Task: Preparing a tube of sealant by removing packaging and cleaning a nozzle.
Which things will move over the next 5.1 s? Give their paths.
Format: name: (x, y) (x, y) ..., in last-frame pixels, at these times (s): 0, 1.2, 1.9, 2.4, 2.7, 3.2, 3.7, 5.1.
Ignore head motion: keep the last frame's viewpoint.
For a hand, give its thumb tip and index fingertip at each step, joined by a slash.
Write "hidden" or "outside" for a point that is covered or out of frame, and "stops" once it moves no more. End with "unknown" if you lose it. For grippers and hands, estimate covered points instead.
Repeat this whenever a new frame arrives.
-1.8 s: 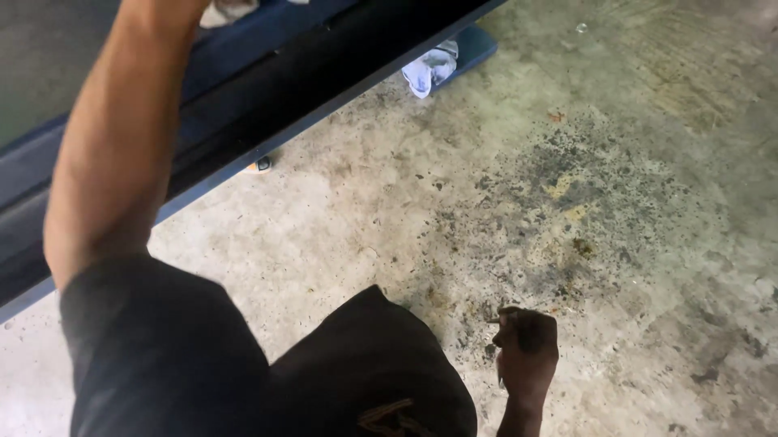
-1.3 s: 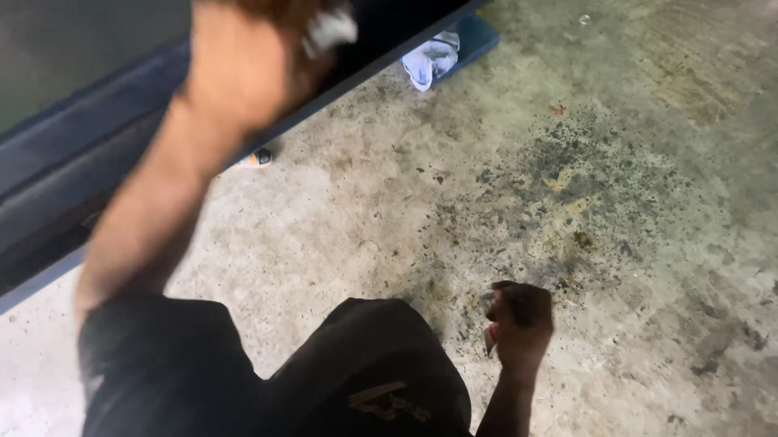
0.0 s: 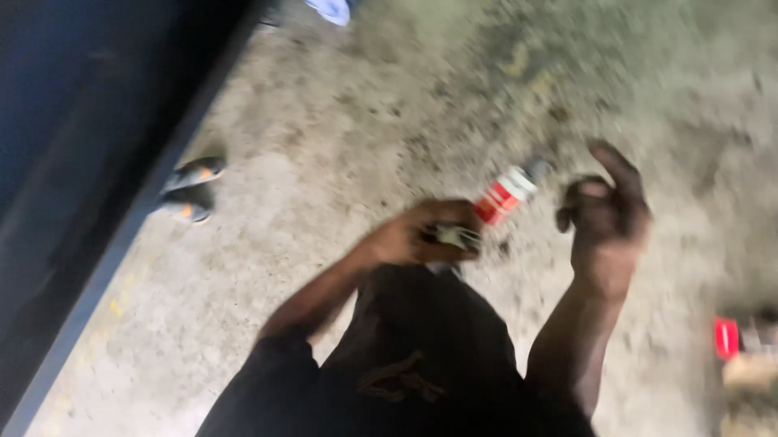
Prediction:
red and white sealant tube: (498, 200) (429, 285) (426, 281) (428, 284) (443, 279) (382, 265) (459, 243) (638, 418)
dirty grey rag: (452, 238) (393, 301) (385, 292) (389, 298) (408, 293) (340, 267) (423, 259) (627, 429)
small white tube cap: (536, 170) hidden hidden hidden (478, 278) hidden hidden (626, 392)
left hand: (471, 258)/(477, 236) (386, 309)/(414, 298) (390, 309)/(403, 300) (383, 311)/(406, 296) (405, 309)/(420, 298) (360, 286)/(376, 278) (428, 268)/(444, 254) (627, 434)/(629, 423)
right hand: (587, 191)/(597, 162) (463, 265)/(447, 273) (465, 278)/(459, 274) (467, 281)/(461, 274) (479, 277)/(479, 271) (542, 265)/(542, 250) outside/(690, 435) outside

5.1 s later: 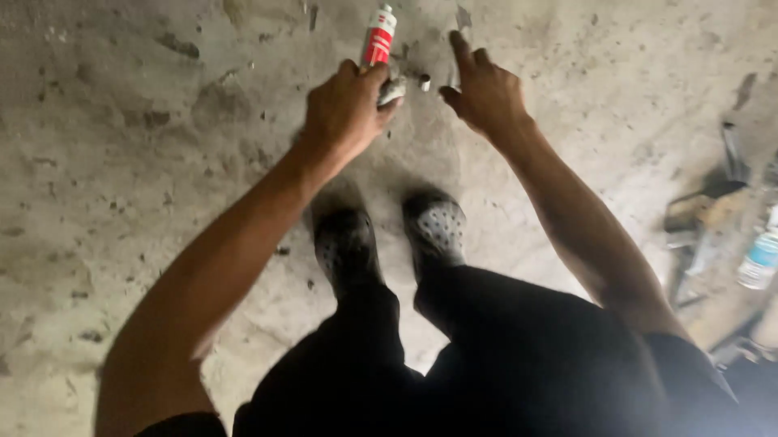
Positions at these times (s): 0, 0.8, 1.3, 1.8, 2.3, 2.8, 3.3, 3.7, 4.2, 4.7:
red and white sealant tube: (378, 46) (273, 154) (279, 179) (251, 192) (248, 182) (284, 179) (288, 201) (251, 212) (258, 212) (233, 205)
dirty grey rag: (391, 92) (301, 222) (315, 228) (289, 235) (289, 233) (316, 235) (296, 259) (275, 285) (284, 282) (283, 237)
grey conical nozzle: hidden hidden hidden (368, 95) (359, 102) (346, 112) (328, 125) stops
flat metal cutter blade: hidden (337, 122) (337, 122) (337, 122) (333, 143) (313, 170) (324, 191) (332, 207) (332, 228) (317, 228)
left hand: (399, 101)/(382, 77) (298, 189)/(253, 146) (307, 192)/(293, 171) (281, 181)/(260, 185) (279, 179)/(264, 177) (315, 187)/(316, 186) (317, 217)/(300, 189) (292, 229)/(291, 220) (301, 223)/(295, 210) (275, 214)/(278, 203)
right hand: (436, 97)/(450, 45) (335, 110)/(320, 91) (362, 69)/(361, 46) (358, 117)/(356, 96) (324, 123)/(317, 112) (317, 140)/(330, 112) (333, 208)/(332, 192) (355, 227)/(355, 217) (346, 215)/(323, 215) (330, 222)/(316, 211)

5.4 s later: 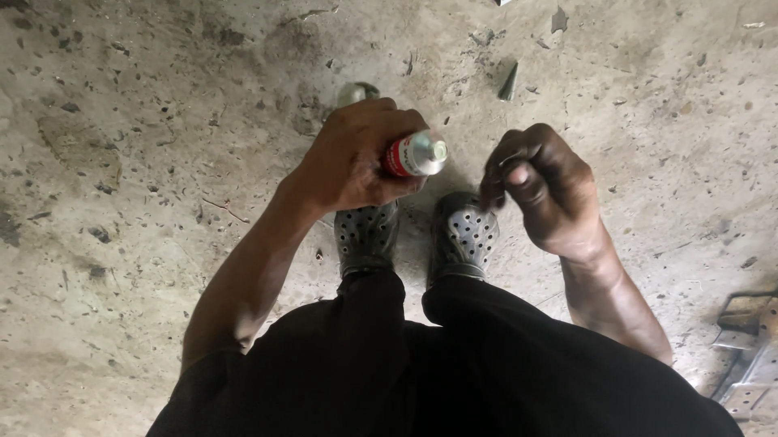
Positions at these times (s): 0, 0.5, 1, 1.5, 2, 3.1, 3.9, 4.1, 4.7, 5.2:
red and white sealant tube: (408, 155) (401, 181) (393, 188) (402, 179) (415, 170) (415, 178) (434, 156) (450, 141) (330, 91) (337, 87)
dirty grey rag: (357, 95) (322, 107) (316, 123) (293, 89) (317, 86) (333, 106) (316, 66) (333, 59) (364, 151) (388, 130)
flat metal cutter blade: (503, 168) (451, 176) (443, 185) (449, 186) hidden (468, 182) (472, 163) hidden hidden hidden
left hand: (424, 181)/(424, 138) (404, 198)/(404, 164) (401, 214)/(406, 184) (399, 191)/(398, 150) (426, 175)/(421, 145) (420, 207)/(418, 173) (419, 115)/(414, 124) (436, 96)/(425, 109) (356, 75)/(357, 97) (319, 52)/(362, 82)
right hand: (527, 163)/(504, 169) (456, 181)/(472, 175) (452, 181)/(477, 184) (456, 186)/(461, 196) (485, 175)/(476, 204) (475, 193)/(492, 195) (482, 165)/(473, 199) (508, 158)/(501, 195) (525, 91)/(520, 75) (419, 145)/(397, 131)

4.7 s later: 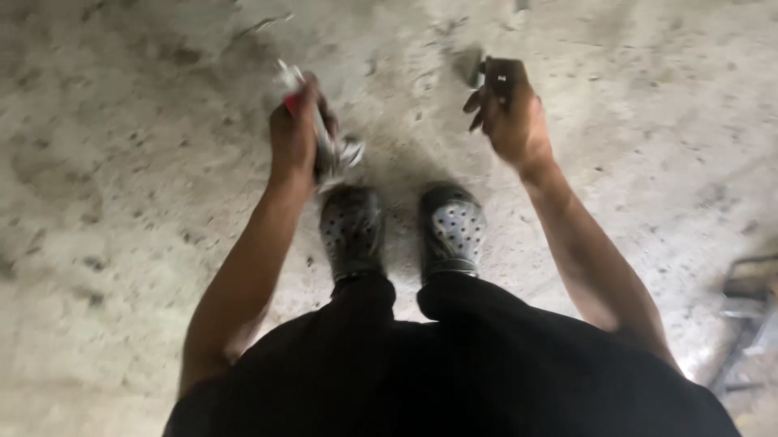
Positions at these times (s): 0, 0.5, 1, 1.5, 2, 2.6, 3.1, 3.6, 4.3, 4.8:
red and white sealant tube: (299, 103) (305, 99) (308, 95) (394, 136) (396, 151) (410, 161) (417, 168) (408, 215) (382, 181) (368, 190)
dirty grey rag: (340, 158) (361, 136) (356, 145) (336, 134) (315, 121) (306, 121) (315, 117) (333, 147) (350, 159) (355, 222)
grey conical nozzle: (472, 69) (472, 69) (472, 69) (467, 100) (450, 136) (461, 152) (452, 161) (437, 210) (402, 156) (385, 141)
flat metal cutter blade: hidden hidden (439, 153) (439, 153) (439, 153) (439, 153) (439, 153) (439, 153) (439, 153) (458, 159)
left hand: (323, 84)/(328, 106) (281, 67)/(329, 91) (322, 75)/(331, 80) (422, 154)/(397, 124) (427, 175)/(391, 136) (432, 188)/(393, 141) (432, 198)/(400, 149) (425, 239)/(417, 212) (404, 190)/(398, 155) (386, 171)/(391, 166)
right hand: (496, 81)/(489, 66) (393, 148)/(365, 138) (467, 88)/(502, 61) (452, 114)/(454, 94) (438, 156)/(437, 128) (448, 170)/(458, 146) (460, 160)/(466, 163) (452, 225)/(433, 202) (454, 147)/(453, 128) (459, 163)/(451, 152)

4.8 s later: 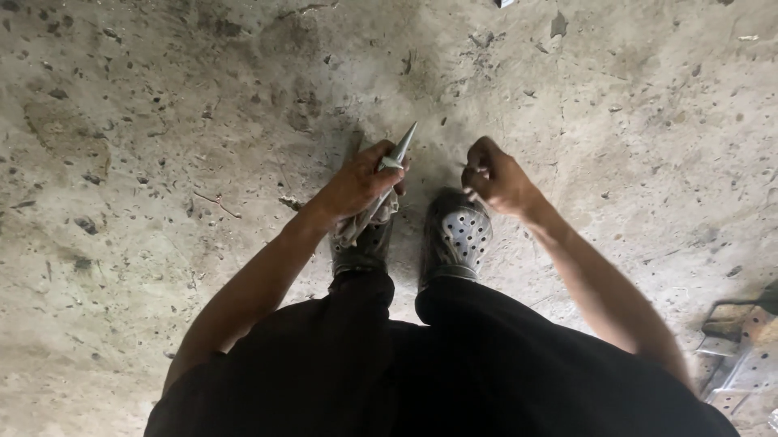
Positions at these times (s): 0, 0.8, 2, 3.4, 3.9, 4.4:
red and white sealant tube: (379, 188) (383, 215) (358, 228) (380, 220) (354, 276) (336, 280)
dirty grey rag: (362, 218) (359, 159) (370, 238) (360, 153) (346, 151) (347, 166)
grey conical nozzle: (404, 142) (425, 149) (398, 147) (429, 155) (416, 156) (395, 175)
flat metal cutter blade: (472, 170) (441, 143) hidden hidden (421, 144) hidden
left hand: (401, 171)/(405, 168) (424, 160)/(421, 182) (395, 161)/(409, 194) (433, 179)/(418, 183) (423, 175)/(402, 175) (392, 188)/(394, 208)
right hand: (470, 174)/(463, 162) (450, 152)/(450, 143) (545, 115)/(548, 104) (469, 169)/(459, 151) (436, 149)/(444, 144) (504, 95)/(504, 100)

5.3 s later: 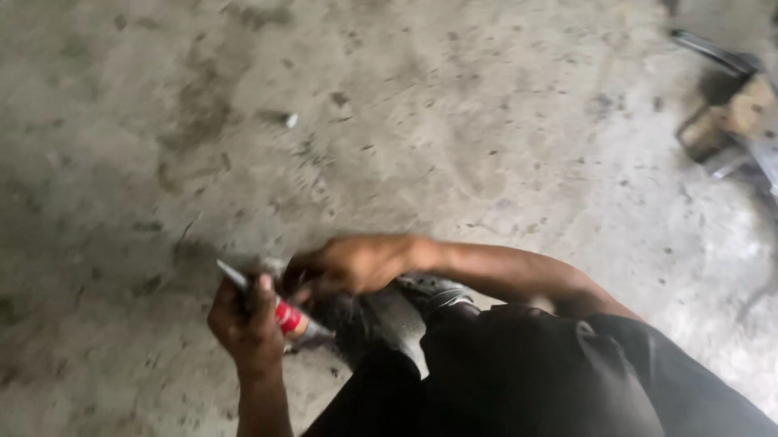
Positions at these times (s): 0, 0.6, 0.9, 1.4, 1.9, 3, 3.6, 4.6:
red and white sealant tube: (292, 319) (179, 415) (198, 394) (206, 391) (208, 376) (267, 269) (334, 329) (336, 292)
dirty grey rag: (275, 269) (202, 301) (213, 318) (219, 307) (270, 306) (324, 270) (311, 252) (328, 241)
grey conical nozzle: (233, 276) outside (64, 399) (75, 393) (115, 322) (248, 242) (310, 258) (315, 255)
flat metal cutter blade: hidden (182, 384) (208, 356) (217, 357) (189, 334) hidden hidden hidden
left hand: (263, 281)/(263, 275) (93, 421)/(119, 402) (117, 388)/(152, 373) (130, 384)/(156, 370) (125, 338)/(159, 325) (264, 242)/(275, 238) (321, 262)/(326, 265) (331, 276)/(309, 267)
right hand: (307, 288)/(288, 267) (341, 214)/(328, 220) (364, 160)/(306, 226) (369, 161)/(311, 237) (327, 273)/(311, 269) (320, 248)/(313, 246) (313, 242)/(320, 236) (327, 232)/(330, 233)

